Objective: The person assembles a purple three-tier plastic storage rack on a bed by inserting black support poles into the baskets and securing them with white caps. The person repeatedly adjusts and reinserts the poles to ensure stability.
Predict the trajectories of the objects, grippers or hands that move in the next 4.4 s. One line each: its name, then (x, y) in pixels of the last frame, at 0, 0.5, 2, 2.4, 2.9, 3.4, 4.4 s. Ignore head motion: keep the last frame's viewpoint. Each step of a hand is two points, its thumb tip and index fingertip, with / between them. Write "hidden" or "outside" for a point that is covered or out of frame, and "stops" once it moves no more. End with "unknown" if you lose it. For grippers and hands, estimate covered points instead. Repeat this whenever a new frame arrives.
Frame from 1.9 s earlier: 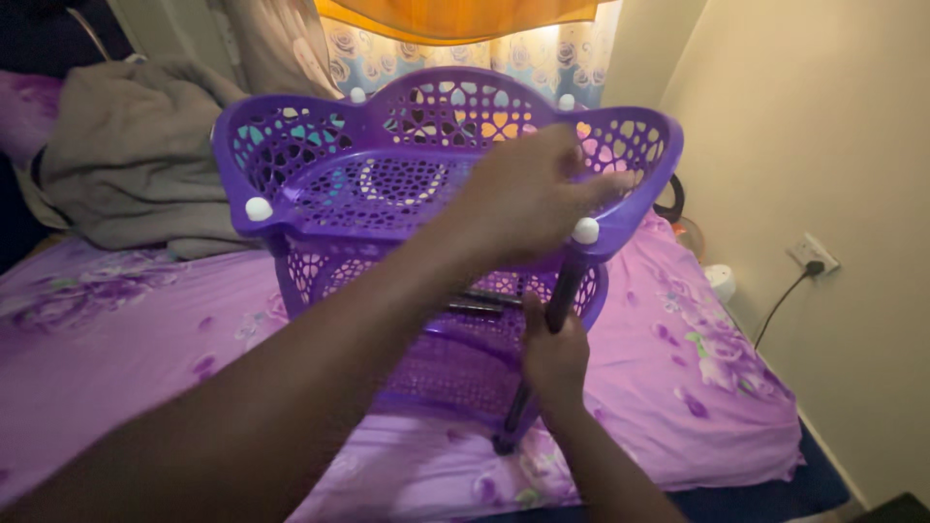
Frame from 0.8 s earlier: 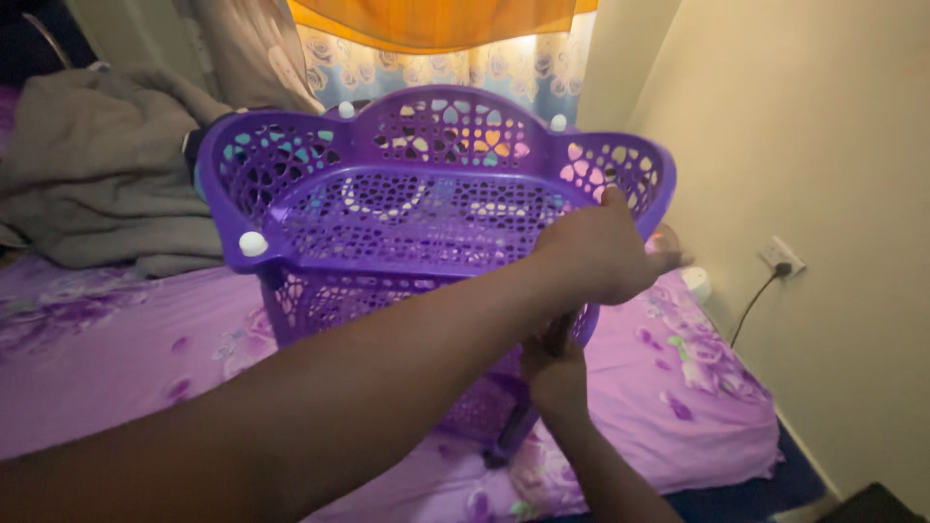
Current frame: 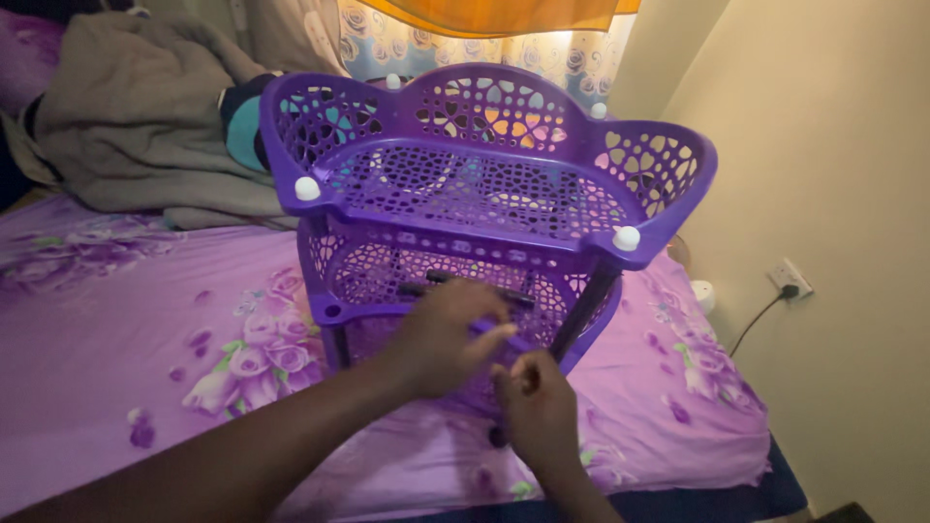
purple three-tier plastic rack: (472, 259) (470, 250) (457, 237) (457, 237) (457, 237) (467, 236) (484, 226)
black support pole: (418, 291) (437, 289) (392, 282) (331, 288) (317, 323) (331, 285) (319, 242)
left hand: (508, 332)/(499, 321) (404, 336)/(389, 295) (314, 310)/(322, 309) (259, 263)/(260, 251) (350, 266)/(340, 238) (343, 239)/(341, 218) (324, 137)/(345, 154)
right hand: (498, 368)/(516, 379) (477, 287)/(482, 281) (372, 293)/(379, 282) (358, 304)/(354, 302) (312, 358)/(323, 341) (328, 319)/(339, 300) (317, 278)/(318, 271)

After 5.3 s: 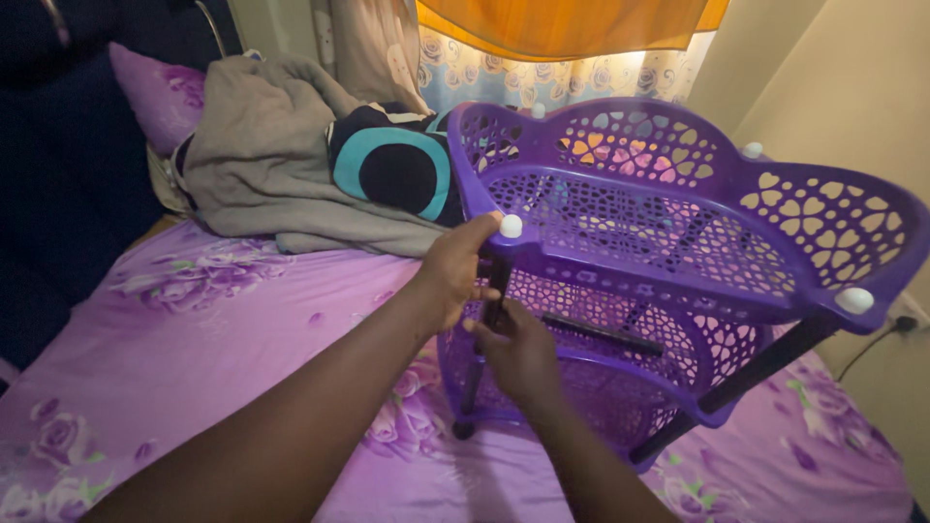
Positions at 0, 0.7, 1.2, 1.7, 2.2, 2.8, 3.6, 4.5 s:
black support pole: (494, 295) (496, 296) (490, 297) (801, 404) stops
black support pole: (602, 336) (602, 336) (602, 336) (602, 336) (602, 336) (609, 330) (617, 348) (446, 279)
left hand: (494, 217)/(507, 229) (497, 233)/(510, 245) (491, 230)/(504, 243) (489, 228)/(512, 244) (470, 222)/(495, 259) (459, 348)/(463, 369) (511, 374)/(515, 363) (457, 237)/(461, 246)
right hand: (472, 327)/(480, 309) (474, 310)/(478, 310) (465, 306)/(465, 313) (552, 386)/(538, 406) (609, 336)/(612, 333) (610, 353)/(624, 338) (608, 361)/(605, 331) (563, 342)/(554, 362)

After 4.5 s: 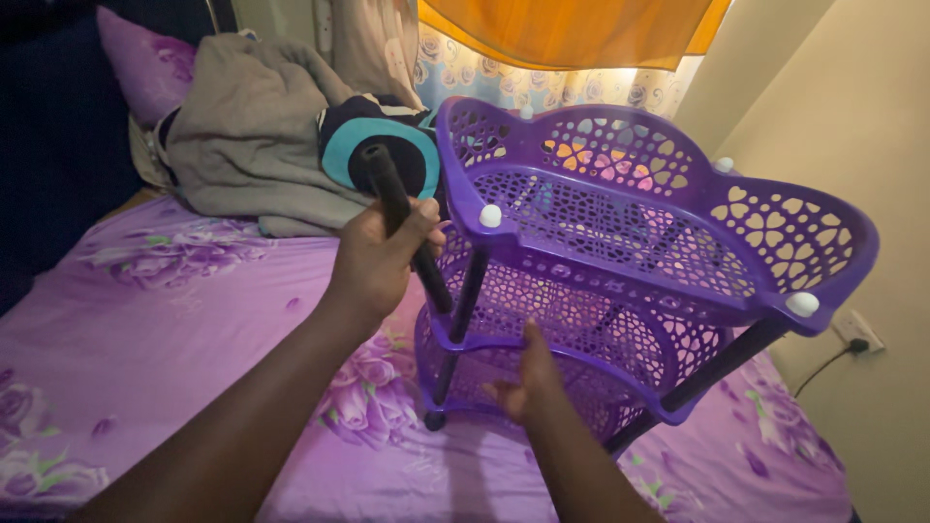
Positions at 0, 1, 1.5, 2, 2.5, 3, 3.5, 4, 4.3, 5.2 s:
black support pole: (408, 228) (405, 222) (456, 241) (475, 261) (463, 279) (529, 330) (512, 300) (492, 272) (498, 267) (501, 262)
left hand: (429, 208)/(434, 220) (414, 202)/(414, 193) (468, 238)/(461, 224) (483, 259)/(483, 245) (459, 264)/(465, 274) (460, 307)/(462, 308) (492, 324)/(501, 299) (497, 304)/(489, 287) (503, 304)/(491, 287) (525, 287)/(521, 235)
right hand: (531, 326)/(523, 347) (691, 312)/(673, 315) (700, 275)/(687, 277) (684, 468)/(675, 475) (495, 353)/(503, 336) (523, 348)/(538, 327) (498, 306)/(502, 302) (521, 301)/(531, 287) (551, 264)/(549, 257) (526, 287)/(521, 285)

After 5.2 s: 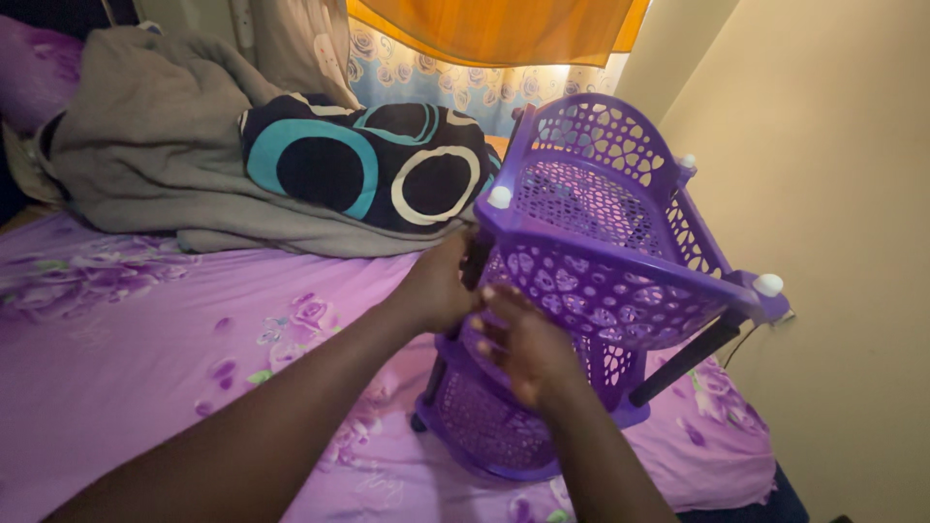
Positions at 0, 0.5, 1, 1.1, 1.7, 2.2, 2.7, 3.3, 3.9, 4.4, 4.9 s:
purple three-tier plastic rack: (574, 291) (559, 295) (561, 293) (559, 293) (566, 291) (572, 301) (562, 292) (559, 281) (565, 297) (592, 305) (621, 305)
black support pole: (683, 362) (683, 362) (683, 362) (683, 362) (683, 362) (683, 362) (683, 362) (683, 362) (683, 362) (683, 362) (730, 380)
black support pole: (471, 272) (463, 297) (467, 294) (467, 295) (472, 297) (471, 297) (452, 302) (459, 285) (467, 289) (532, 339) (532, 339)
left hand: (492, 295)/(485, 242) (487, 263)/(496, 244) (486, 266)/(494, 257) (484, 264)/(492, 255) (488, 253)/(482, 171) (477, 260)/(496, 185) (473, 274)/(476, 258) (462, 279)/(469, 270) (475, 357)/(448, 343) (687, 459)/(681, 436) (864, 294)/(860, 276)
right hand: (494, 294)/(488, 292) (508, 189)/(503, 183) (519, 230)/(509, 215) (518, 232)/(507, 217) (519, 201)/(524, 196) (827, 234)/(833, 222) (458, 205)/(473, 207) (472, 211)/(471, 213) (785, 157)/(773, 158) (749, 343)/(736, 323) (717, 334)/(705, 308)

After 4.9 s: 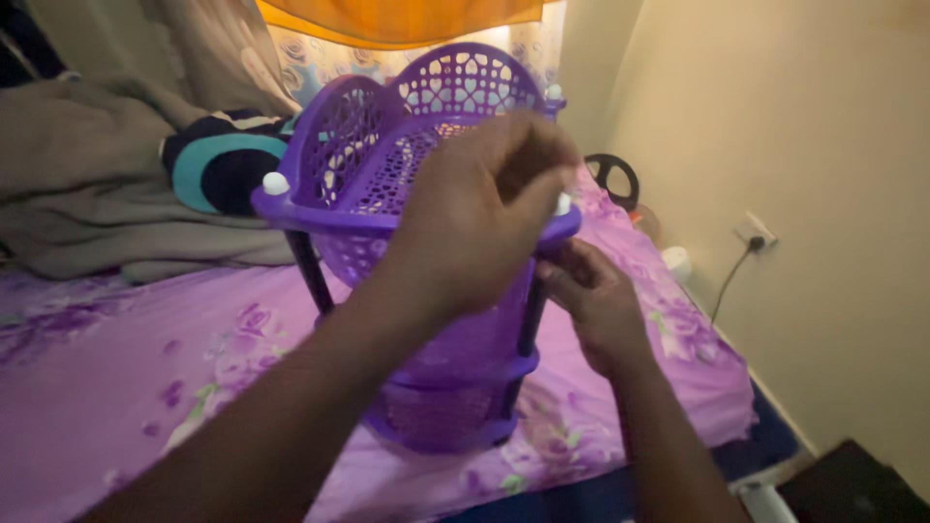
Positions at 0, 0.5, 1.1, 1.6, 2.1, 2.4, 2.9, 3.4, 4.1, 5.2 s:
purple three-tier plastic rack: (421, 254) (432, 291) (406, 289) (378, 288) (384, 282) (381, 274) (371, 251) (404, 310) (398, 346) (415, 334)
black support pole: (533, 308) (502, 300) (423, 246) (393, 245) (387, 251) (317, 360) stops
black support pole: (510, 397) (510, 397) (510, 397) (510, 397) (510, 397) (510, 397) (510, 397) (510, 397) (510, 397) (480, 378)
left hand: (563, 194)/(564, 178) (506, 224)/(506, 195) (389, 215)/(407, 149) (349, 206)/(369, 147) (359, 207)/(359, 154) (281, 214)/(291, 159) (185, 197)/(204, 135) (240, 309)/(248, 289) (396, 381)/(404, 350) (403, 381)/(406, 366)
right hand: (543, 268)/(539, 246) (487, 246)/(489, 232) (408, 247)/(418, 252) (379, 246)/(389, 251) (370, 247)/(375, 249) (488, 252)/(494, 268) (478, 310)/(492, 308) (506, 305)/(562, 285) (459, 331)/(476, 332) (424, 388)/(448, 378)

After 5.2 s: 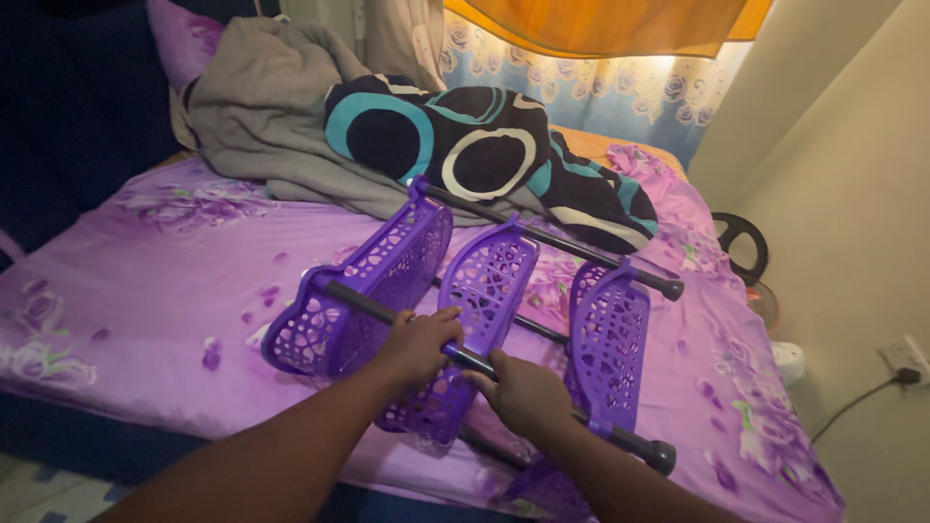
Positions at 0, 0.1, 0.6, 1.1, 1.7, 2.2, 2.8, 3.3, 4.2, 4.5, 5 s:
purple three-tier plastic rack: (472, 320) (470, 318) (470, 313) (470, 316) (475, 314) (477, 314) (483, 329) (483, 329) (477, 318) (475, 326) (517, 265)
black support pole: (523, 388) (523, 387) (520, 382) (522, 384) (522, 378) (538, 387) (574, 402) (564, 401) (590, 253) (585, 260) (661, 237)
left hand: (447, 361)/(454, 347) (449, 360)/(455, 349) (449, 361)/(463, 350) (448, 365)/(460, 353) (445, 361)/(466, 352) (454, 356)/(469, 349) (548, 422)/(554, 397) (529, 423)/(525, 409) (439, 235)/(428, 228) (397, 259)/(382, 263) (406, 249)/(398, 245)
right hand: (464, 375)/(491, 374) (466, 369)/(485, 379) (476, 380)/(505, 382) (486, 379)/(507, 396) (486, 390)/(515, 390) (502, 388)/(513, 387) (607, 355)/(619, 353) (599, 377)/(600, 371) (595, 301)/(601, 311) (578, 318)/(597, 318) (623, 300)/(645, 294)

